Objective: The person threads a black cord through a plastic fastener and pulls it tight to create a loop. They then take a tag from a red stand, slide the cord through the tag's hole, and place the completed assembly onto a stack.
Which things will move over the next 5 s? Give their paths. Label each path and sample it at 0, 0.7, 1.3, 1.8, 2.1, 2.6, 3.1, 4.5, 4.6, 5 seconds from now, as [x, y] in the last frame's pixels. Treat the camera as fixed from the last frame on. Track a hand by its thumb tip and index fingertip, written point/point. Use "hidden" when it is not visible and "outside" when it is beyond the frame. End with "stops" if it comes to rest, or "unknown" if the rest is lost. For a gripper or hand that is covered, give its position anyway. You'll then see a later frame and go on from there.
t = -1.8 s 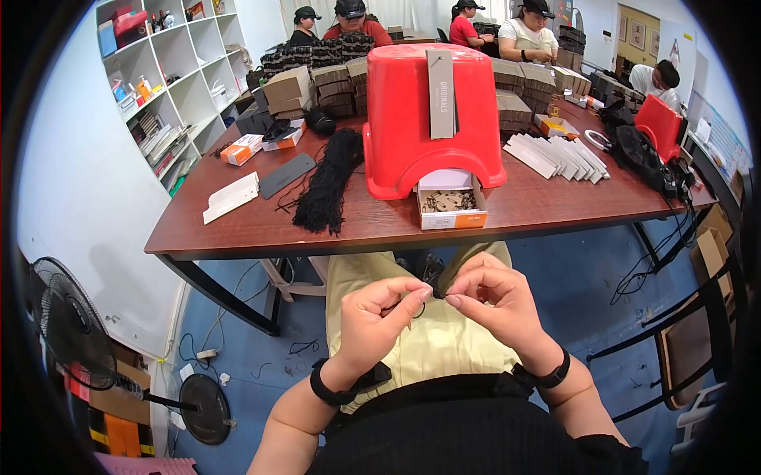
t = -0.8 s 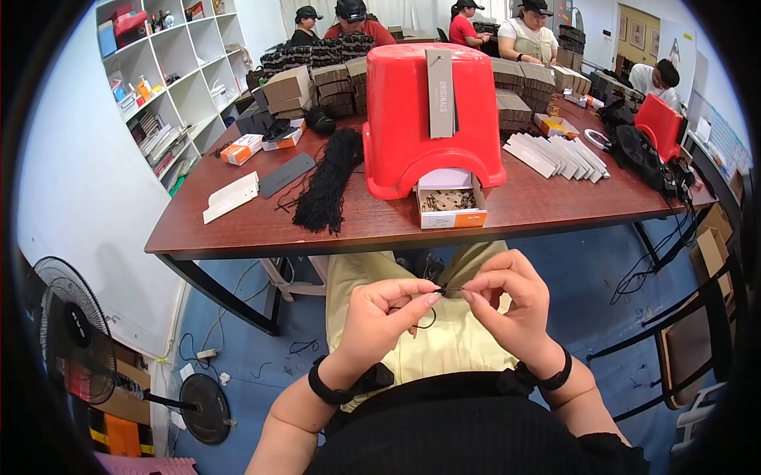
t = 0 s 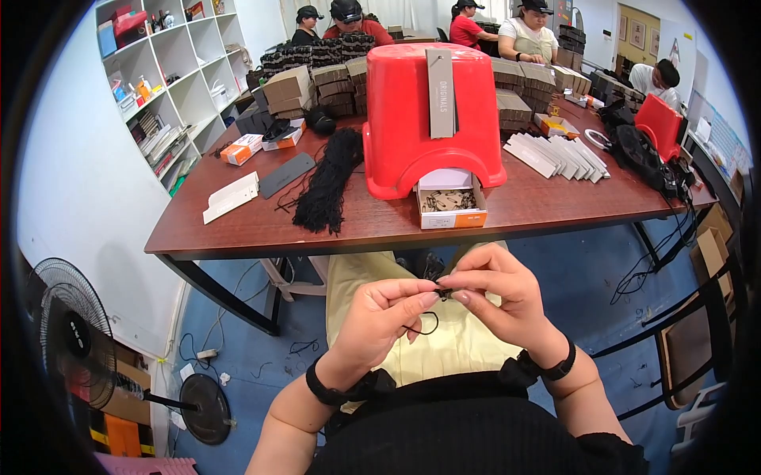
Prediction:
black cord loop: [435, 313] [443, 299] [467, 210] [479, 153] [483, 168] [474, 76] [455, 69] [482, 155] [459, 163] [466, 210]
grey and black hang tag: [441, 94] [441, 94] [441, 94] [438, 85] [435, 82] [437, 97] [437, 97] [433, 158] [439, 174] [437, 202]
left hand: [425, 297]/[435, 286] [428, 300]/[436, 294] [449, 255]/[449, 251] [448, 104]/[417, 95] [445, 101]/[421, 102] [436, 93]/[431, 99] [441, 96]/[442, 84] [399, 171]/[424, 151] [402, 188]/[430, 170] [407, 214]/[429, 193]
right hand: [463, 292]/[449, 278] [466, 297]/[461, 296] [478, 231]/[451, 210] [485, 153]/[485, 169] [489, 164]/[490, 183] [489, 84]/[474, 95] [466, 76]/[456, 87] [475, 110]/[460, 126] [471, 133]/[457, 137] [477, 183]/[450, 182]

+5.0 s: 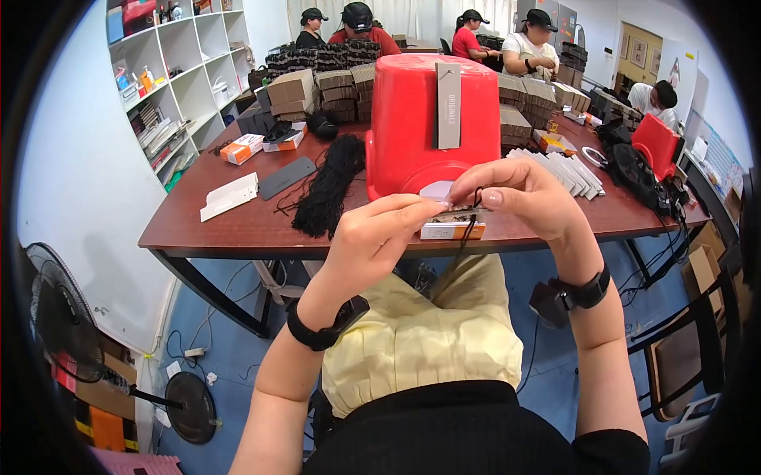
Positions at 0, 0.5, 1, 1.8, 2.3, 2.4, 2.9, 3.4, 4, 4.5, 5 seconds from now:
black cord loop: [472, 223] [482, 224] [511, 213] [487, 240] [489, 244] [451, 245] hidden hidden hidden hidden hidden
grey and black hang tag: [449, 215] [451, 239] [438, 269] [422, 303] [427, 318] [433, 294] [557, 153] [529, 169] [520, 165] stops
left hand: [414, 224]/[436, 205] [424, 253]/[441, 226] [422, 282]/[432, 250] [407, 314]/[419, 284] [415, 320]/[428, 300] [428, 296]/[440, 278] [433, 250]/[436, 233] [408, 270]/[412, 253] [358, 244]/[361, 232] [357, 177]/[358, 170] [367, 197]/[359, 199]
right hand: [486, 198]/[458, 195] [504, 189]/[503, 202] [561, 161]/[558, 175] [527, 195]/[510, 195] [538, 189]/[521, 188] [522, 187]/[509, 180] [565, 163]/[548, 177] [536, 182]/[542, 175] [532, 170]/[542, 163] [529, 176]/[535, 167] [492, 217]/[488, 216]

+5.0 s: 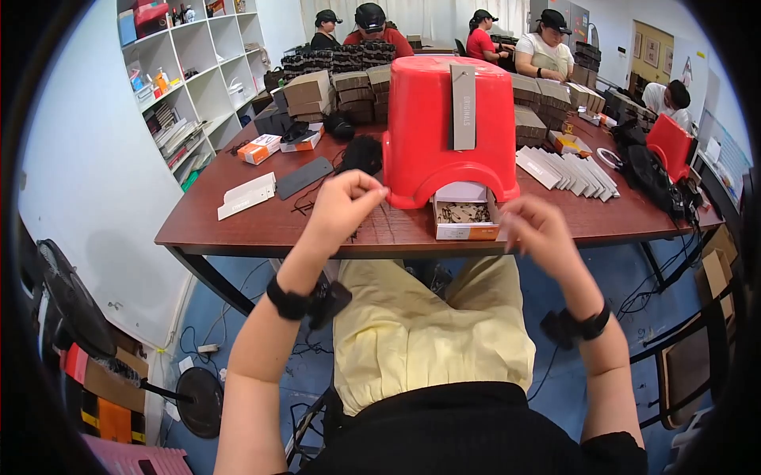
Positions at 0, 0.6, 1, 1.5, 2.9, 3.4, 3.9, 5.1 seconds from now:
black cord loop: [358, 226] [433, 299] [434, 297] [432, 279] [412, 233] [428, 248] [427, 292] [439, 269]
left hand: [384, 197]/[376, 199] [413, 309]/[409, 296] [428, 275]/[445, 278] [404, 241]/[417, 233] [411, 241]/[424, 242] [423, 248]/[427, 228] [434, 259]/[436, 254] [442, 264]/[438, 264]
right hand: [507, 218]/[503, 217] [440, 265]/[428, 278] [429, 294]/[421, 312] [437, 303]/[426, 321] [478, 208]/[478, 200] [454, 209]/[454, 202] [461, 246]/[454, 238] unknown

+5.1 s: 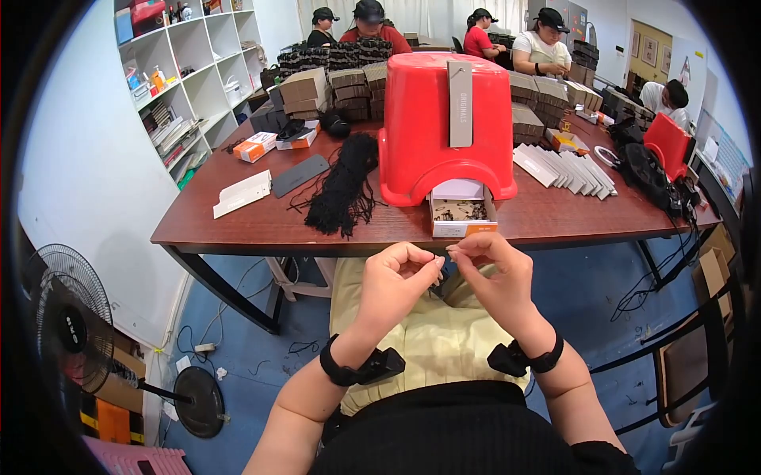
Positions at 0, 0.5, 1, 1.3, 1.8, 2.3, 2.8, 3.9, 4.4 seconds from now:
black cord loop: [435, 267] [421, 290] [428, 309] [435, 316] [432, 330] [449, 266] [430, 287] [457, 278] [461, 292]
left hand: [439, 262]/[435, 263] [433, 259]/[436, 253] [444, 286]/[451, 283] [446, 296]/[450, 291] [448, 316]/[446, 313] [436, 280]/[444, 246] [442, 283]/[445, 250] [456, 291]/[457, 284] [453, 284]/[461, 275]

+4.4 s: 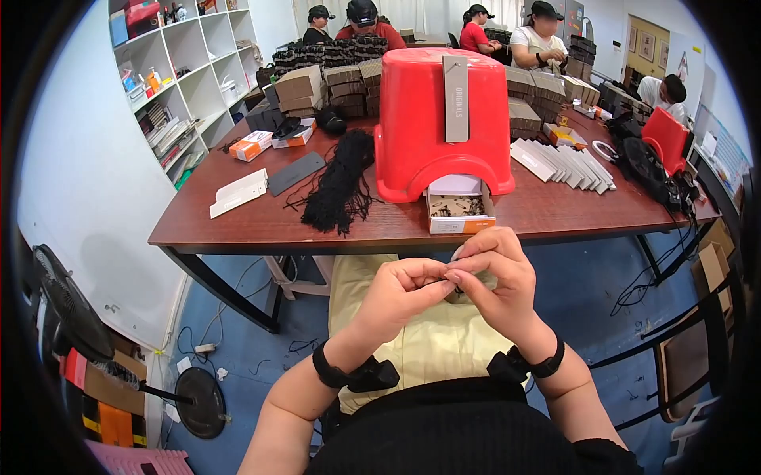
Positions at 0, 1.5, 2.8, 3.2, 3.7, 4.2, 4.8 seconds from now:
black cord loop: [458, 289] [460, 279] [441, 273] [431, 269] [449, 268] [468, 301] hidden
left hand: [450, 280]/[458, 271] [446, 282]/[452, 268] [401, 247]/[411, 254] [412, 254]/[418, 258] [440, 264]/[436, 265] [447, 300]/[454, 285] [469, 290]/[476, 283]
right hand: [453, 276]/[460, 270] [465, 276]/[449, 273] [463, 291]/[468, 291] [479, 275]/[477, 261] [452, 279]/[442, 279] [491, 311]/[486, 311] [465, 298]/[452, 273]

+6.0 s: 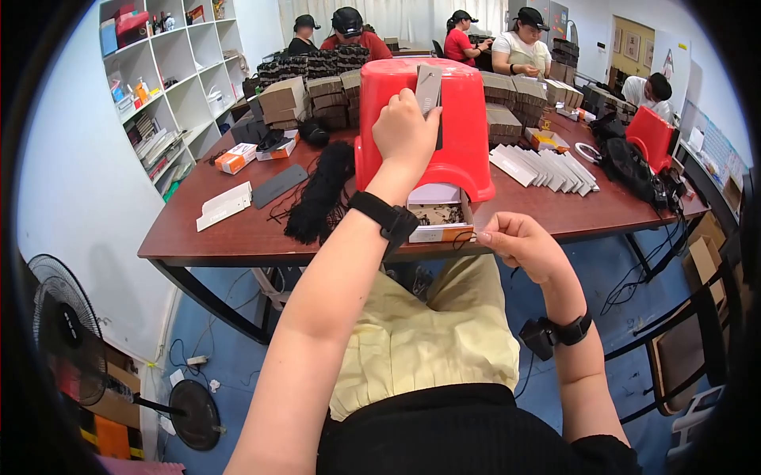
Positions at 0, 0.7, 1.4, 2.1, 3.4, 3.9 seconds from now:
black cord loop: [466, 239] [468, 99] [451, 86] [448, 91] [465, 123] [459, 220]
grey and black hang tag: [428, 101] [430, 116] [430, 116] [418, 118] [411, 197] [412, 273]
left hand: [439, 111]/[411, 105] [434, 104]/[431, 107] [440, 96]/[441, 95] [426, 87]/[435, 84] [424, 176]/[434, 171] [424, 253]/[432, 253]
right hand: [483, 233]/[490, 241] [474, 91]/[475, 103] [463, 91]/[464, 98] [455, 97]/[452, 102] [528, 83]/[514, 78] [489, 185]/[481, 168]

